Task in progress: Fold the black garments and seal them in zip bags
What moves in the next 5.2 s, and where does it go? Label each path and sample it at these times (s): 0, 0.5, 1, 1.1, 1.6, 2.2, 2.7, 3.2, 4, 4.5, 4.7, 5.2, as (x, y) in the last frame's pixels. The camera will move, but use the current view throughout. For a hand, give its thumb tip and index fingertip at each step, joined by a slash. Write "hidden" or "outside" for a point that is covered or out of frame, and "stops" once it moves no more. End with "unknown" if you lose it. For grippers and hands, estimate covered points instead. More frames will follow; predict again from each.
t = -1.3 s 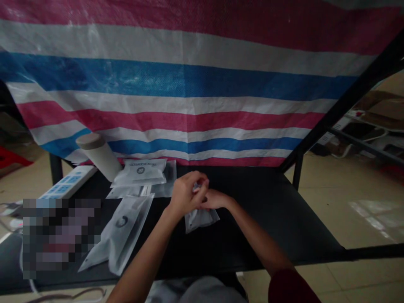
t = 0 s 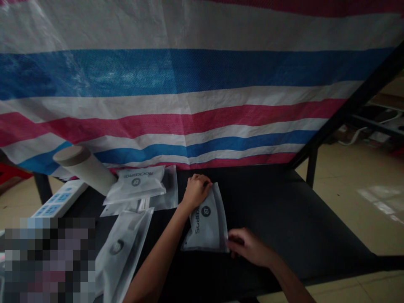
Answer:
frosted zip bag with logo: (206, 221) (207, 213) (210, 206) (210, 202) (212, 200) (213, 204) (217, 209) (217, 209) (217, 209) (217, 209) (217, 209) hidden
black garment: hidden hidden hidden hidden (232, 191) (225, 195) (216, 196) (216, 194) (218, 192) (216, 193) (217, 191) (219, 208)
left hand: (210, 184)/(211, 183) (209, 201)/(206, 187) (209, 200)/(204, 187) (206, 199)/(203, 186) (215, 208)/(210, 188) (208, 201)/(207, 190) (210, 206)/(195, 180) (194, 192)/(185, 179) (192, 207)/(200, 184) (198, 196)/(195, 185) (196, 195)/(196, 188) (209, 199)/(207, 196)
right hand: (225, 244)/(224, 246) (214, 198)/(212, 198) (211, 206)/(212, 203) (211, 205)/(211, 201) (233, 193)/(232, 184) (226, 186)/(226, 186) (229, 188)/(229, 187) (238, 185)/(240, 184) (241, 178)/(236, 178) (234, 190)/(235, 181) (239, 184)/(240, 178) (235, 198)/(228, 194)

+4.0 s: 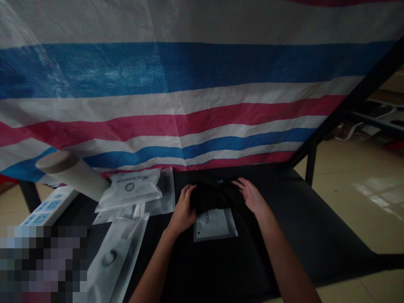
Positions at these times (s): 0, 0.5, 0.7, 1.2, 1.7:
black garment: (217, 194) (214, 195) (215, 194) (218, 211) (222, 216)
left hand: (190, 211)/(197, 187) (196, 199)/(192, 187) (194, 199)/(194, 191) (207, 203)/(205, 200) (209, 210)/(210, 208)
right hand: (239, 179)/(234, 179) (233, 192)/(233, 183) (238, 185)/(239, 179) (234, 201)/(227, 196) (232, 191)/(229, 187)

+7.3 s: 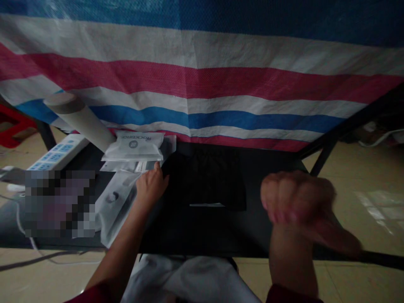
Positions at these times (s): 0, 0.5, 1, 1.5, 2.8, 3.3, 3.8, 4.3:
black garment: (207, 178) (207, 178) (212, 179) (213, 182) (210, 172) (210, 176) (211, 179) (212, 199)
left hand: (166, 176)/(159, 166) (189, 160)/(187, 154) (185, 173)/(194, 172) (187, 196)/(193, 182) (189, 170)/(187, 165) (183, 176)/(185, 178) (180, 173)/(189, 175) (196, 176)/(201, 170)
right hand: (301, 224)/(275, 213) (224, 176)/(221, 172) (232, 177)/(230, 174) (237, 225)/(225, 186) (230, 171)/(232, 165) (240, 179)/(235, 180) (243, 182)/(235, 187) (230, 202)/(228, 200)

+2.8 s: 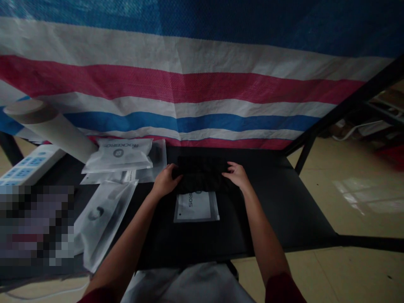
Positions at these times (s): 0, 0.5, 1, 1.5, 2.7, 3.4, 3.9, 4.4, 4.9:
black garment: (202, 176) (202, 180) (203, 183) (206, 205) (193, 192) (189, 190) (196, 175) (190, 178) (194, 180)
left hand: (181, 175)/(178, 170) (175, 182)/(177, 184) (172, 179)/(181, 181) (189, 181)/(193, 174) (194, 179)/(193, 170) (190, 177)/(189, 163) (190, 176)/(195, 179) unknown
right hand: (222, 173)/(224, 167) (232, 180)/(228, 182) (236, 183)/(228, 189) (224, 204)/(222, 203) (197, 181)/(198, 171) (196, 178)/(195, 175) (201, 173)/(205, 163) (202, 178)/(197, 165) (197, 181)/(199, 168)

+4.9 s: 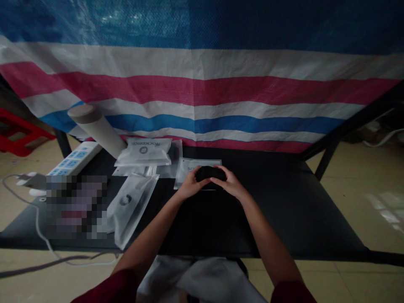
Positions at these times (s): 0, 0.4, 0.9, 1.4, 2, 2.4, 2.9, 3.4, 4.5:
frosted zip bag with logo: (196, 170) (199, 174) (195, 167) (206, 161) (209, 165) (212, 167) (212, 165) (211, 162) (208, 165)
black garment: (210, 176) (228, 165) (229, 170) (215, 180) (217, 177) hidden hidden hidden hidden
left hand: (212, 180)/(210, 172) (194, 189)/(198, 179) (194, 179)/(197, 178) (205, 173)/(208, 172) (216, 184)/(220, 182) (222, 195)/(224, 180) (214, 187)/(219, 188) stops
right hand: (212, 179)/(213, 166) (238, 162)/(234, 159) (236, 163)/(233, 161) (211, 183)/(207, 174) (220, 168)/(220, 166) (222, 171)/(220, 168) (221, 176)/(222, 186) (215, 179)/(215, 188) (218, 172)/(220, 179)

